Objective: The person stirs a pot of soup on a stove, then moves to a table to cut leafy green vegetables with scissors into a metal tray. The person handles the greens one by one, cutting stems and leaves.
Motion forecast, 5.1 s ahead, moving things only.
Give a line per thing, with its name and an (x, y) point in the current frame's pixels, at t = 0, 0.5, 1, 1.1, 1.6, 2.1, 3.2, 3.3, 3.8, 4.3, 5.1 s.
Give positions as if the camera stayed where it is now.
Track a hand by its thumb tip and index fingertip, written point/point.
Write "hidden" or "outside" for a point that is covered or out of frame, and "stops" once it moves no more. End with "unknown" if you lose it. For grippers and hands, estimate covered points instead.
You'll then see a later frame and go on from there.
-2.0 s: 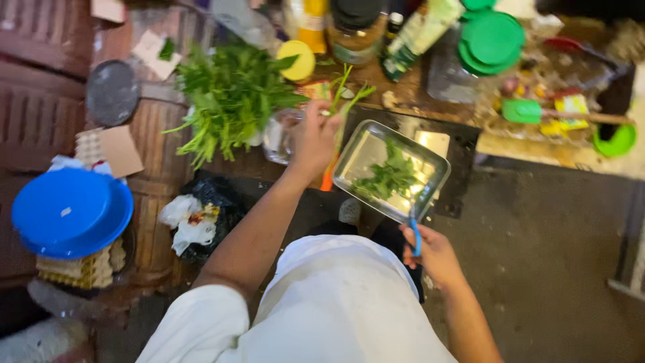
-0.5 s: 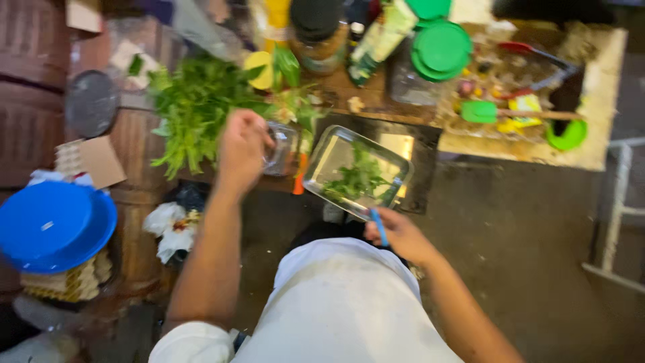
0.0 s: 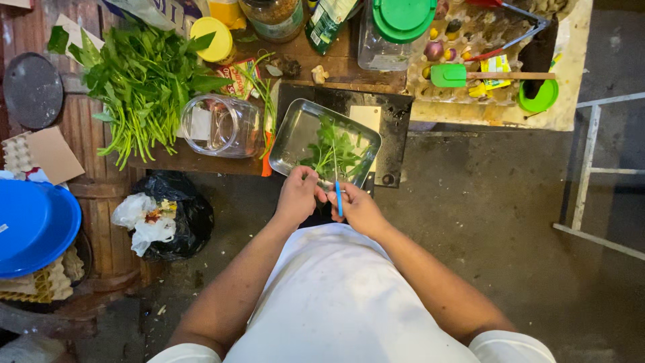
blue-handled scissors: (338, 190) (346, 198) (342, 203) (346, 204) (360, 196) (360, 193) (373, 189) (373, 193) (347, 194) (353, 190) (342, 194)
leafy green sprig: (328, 161) (316, 168) (311, 167) (304, 166) hidden hidden hidden hidden hidden hidden hidden
leafy green sprig: hidden hidden hidden hidden hidden (96, 92) (304, 37) (291, 57) (290, 72) (287, 74) (319, 153)
leafy green sprig: hidden hidden hidden hidden hidden hidden (321, 58) (314, 76) (327, 91) stops
left hand: (315, 173)/(317, 177) (302, 175)/(299, 170) (307, 174)/(304, 170) (303, 170)/(299, 164) (118, 98)/(114, 92) (103, 115)/(93, 113) (296, 66)/(296, 58) (289, 77)/(291, 74) (303, 103)/(300, 92) (290, 101)/(293, 98) (308, 171)/(308, 164)
right hand: (329, 196)/(327, 194) (341, 208)/(339, 201) (337, 212)/(335, 209) (340, 213)/(337, 212) (354, 207)/(352, 206) (355, 202)/(353, 201) (364, 200)/(361, 188) (364, 203)/(363, 188) (343, 202)/(336, 194) (349, 201)/(342, 192) (340, 207)/(332, 197)

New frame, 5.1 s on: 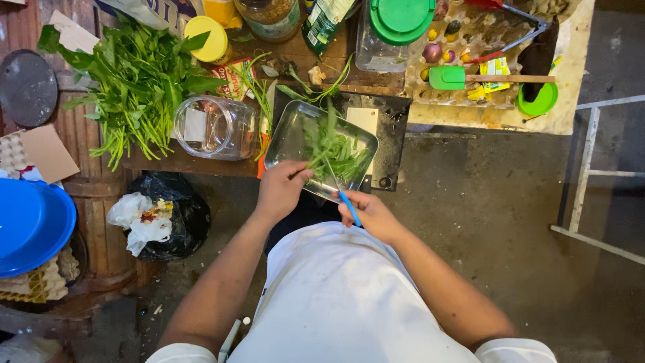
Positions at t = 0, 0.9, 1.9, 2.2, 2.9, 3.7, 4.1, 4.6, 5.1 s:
blue-handled scissors: (343, 196) (340, 199) (372, 200) (377, 204) (364, 195) (357, 192) (352, 206) (338, 193) (346, 186)
leafy green sprig: (329, 90) (329, 90) (349, 78) (354, 62) (329, 134) (321, 132) (318, 128) (304, 130) (309, 128)
left hand: (308, 172)/(308, 164) (302, 170)/(307, 158) (332, 87)/(322, 84) (348, 75)/(343, 75) (325, 150)/(320, 145) (315, 153)/(312, 152) (319, 151)/(316, 140) (317, 142)/(316, 142) (319, 147)/(319, 146)
right hand: (340, 209)/(333, 198) (335, 210)/(332, 208) (365, 207)/(361, 209) (371, 213)/(368, 206) (357, 209)/(356, 200) (355, 200)/(345, 200) (359, 216)/(344, 219) (347, 195)/(325, 204) (347, 190)/(334, 195)

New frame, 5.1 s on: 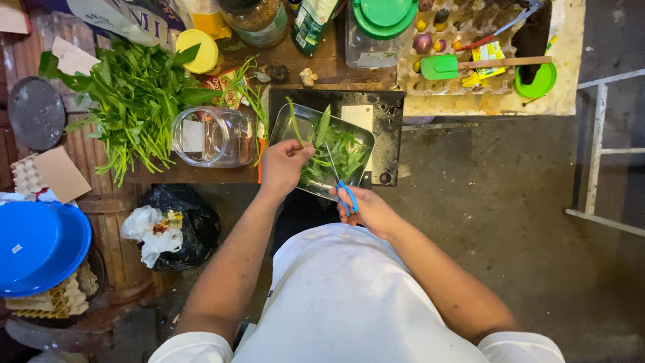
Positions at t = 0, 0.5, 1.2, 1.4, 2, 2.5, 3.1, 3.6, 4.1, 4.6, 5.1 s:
blue-handled scissors: (341, 186) (349, 191) (352, 188) (353, 187) (339, 190) (342, 189) (355, 196) (357, 194) (353, 192) (346, 196) (356, 192)
leafy green sprig: (298, 131) (216, 96) hidden hidden hidden hidden hidden hidden hidden hidden hidden
leafy green sprig: hidden hidden (122, 119) (93, 104) (315, 146) (309, 174) hidden hidden hidden hidden hidden
leafy green sprig: hidden hidden hidden hidden hidden hidden hidden hidden (127, 125) (180, 95) (329, 171)
left hand: (310, 149)/(311, 148) (232, 109)/(235, 112) (138, 140)/(132, 136) (118, 124)/(105, 120) (318, 161)/(314, 155) (316, 168)/(309, 160) (241, 100)/(227, 95) (152, 145)/(138, 143) (138, 138)/(126, 137) (174, 143)/(167, 127) (289, 187)/(297, 177)
right hand: (341, 190)/(329, 195) (347, 200)/(340, 203) (351, 194)/(344, 198) (351, 194)/(344, 197) (336, 203)/(331, 190) (334, 200)/(339, 184) (349, 203)/(347, 207) (353, 203)/(350, 204) (348, 200)/(345, 201) (342, 206)/(336, 193) (354, 203)/(344, 198)

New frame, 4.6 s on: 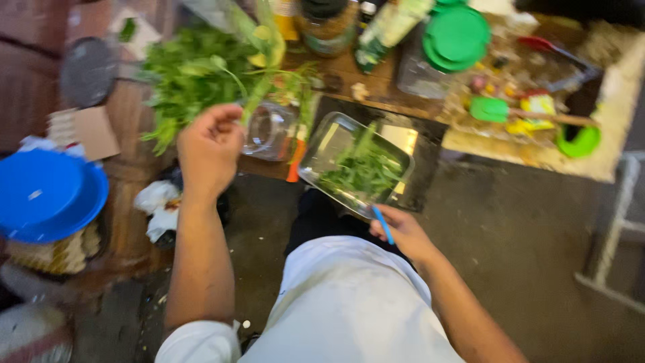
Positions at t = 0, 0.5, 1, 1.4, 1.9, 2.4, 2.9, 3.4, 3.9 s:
blue-handled scissors: (379, 215) (389, 213) (383, 218) (388, 216) (387, 215) (384, 216) (385, 219) (385, 227) (372, 204)
leafy green sprig: (257, 86) (374, 187) (353, 186) (313, 118) hidden hidden hidden hidden hidden
leafy green sprig: hidden hidden hidden hidden (183, 97) (183, 75) (350, 154) (363, 146) (367, 164)
left hand: (239, 129)/(236, 113) (332, 194)/(342, 186) (333, 192)/(345, 187) (313, 144)/(315, 138) (200, 110)/(191, 104) (193, 97)/(184, 90) (359, 154)/(356, 158) (367, 166)/(370, 155) (362, 165)/(361, 157)
right hand: (374, 224)/(368, 209) (387, 223)/(376, 216) (380, 233)/(381, 218) (384, 226)/(382, 219) (383, 227)/(380, 219) (380, 227)/(379, 219) (380, 232)/(377, 217) (383, 237)/(374, 228) (371, 210)/(357, 206)

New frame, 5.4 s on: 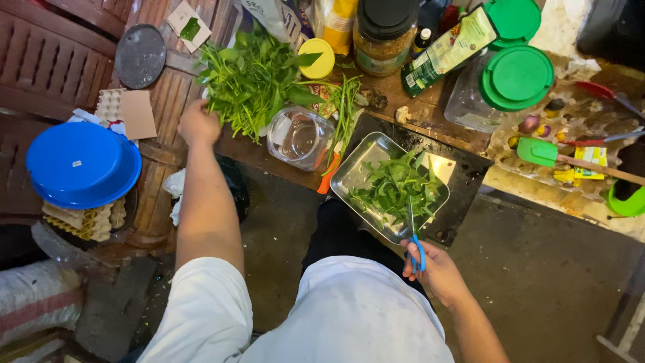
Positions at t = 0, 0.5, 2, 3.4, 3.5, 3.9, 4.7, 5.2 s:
blue-handled scissors: (414, 240) (405, 238) (428, 223) (425, 230) (423, 229) (421, 226) (404, 242) (402, 231)
leafy green sprig: hidden (219, 91) (426, 178) hidden hidden hidden hidden hidden
leafy green sprig: hidden hidden hidden hidden hidden (211, 112) (348, 130) (405, 191)
left hand: (214, 111)/(205, 101) (217, 99)/(212, 95) (397, 187)/(399, 182) (211, 112)/(211, 113) (213, 129)/(210, 127) (220, 122)/(215, 120) (327, 141)/(329, 146) (398, 199)/(396, 205)
right hand: (410, 245)/(399, 247) (402, 244)/(392, 246) (437, 227)/(406, 215) (435, 232)/(407, 234) (434, 231)/(406, 233) (430, 230)/(403, 232) (407, 253)/(389, 238) (394, 237)/(387, 227)

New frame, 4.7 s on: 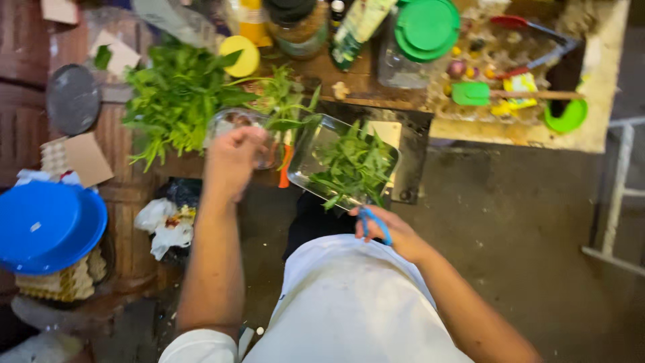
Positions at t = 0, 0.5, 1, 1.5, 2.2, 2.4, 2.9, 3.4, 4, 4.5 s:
blue-handled scissors: (366, 214) (364, 204) (361, 212) (375, 196) (367, 208) (365, 207) (377, 210) (373, 211) (376, 207) (372, 202)
leafy green sprig: (282, 117) (355, 164) (344, 160) (345, 161) (295, 122) (307, 111) stops
leafy green sprig: hidden hidden hidden hidden hidden hidden hidden (145, 117) (154, 101) (283, 109)
left hand: (260, 132)/(265, 137) (352, 174)/(353, 181) (347, 167)/(348, 174) (341, 174)/(347, 182) (285, 139)/(293, 132) (242, 145)/(243, 145) (169, 149)/(145, 143) (154, 126)/(143, 112) (160, 110)/(155, 96) (262, 122)/(267, 122)
right hand: (369, 223)/(352, 214) (357, 212)/(351, 204) (356, 221)/(352, 215) (380, 199)/(358, 202) (372, 212)/(356, 220) (368, 212)/(356, 218) (379, 214)/(367, 220) (372, 215)/(361, 221) (374, 210)/(363, 215) (367, 211)/(359, 208)

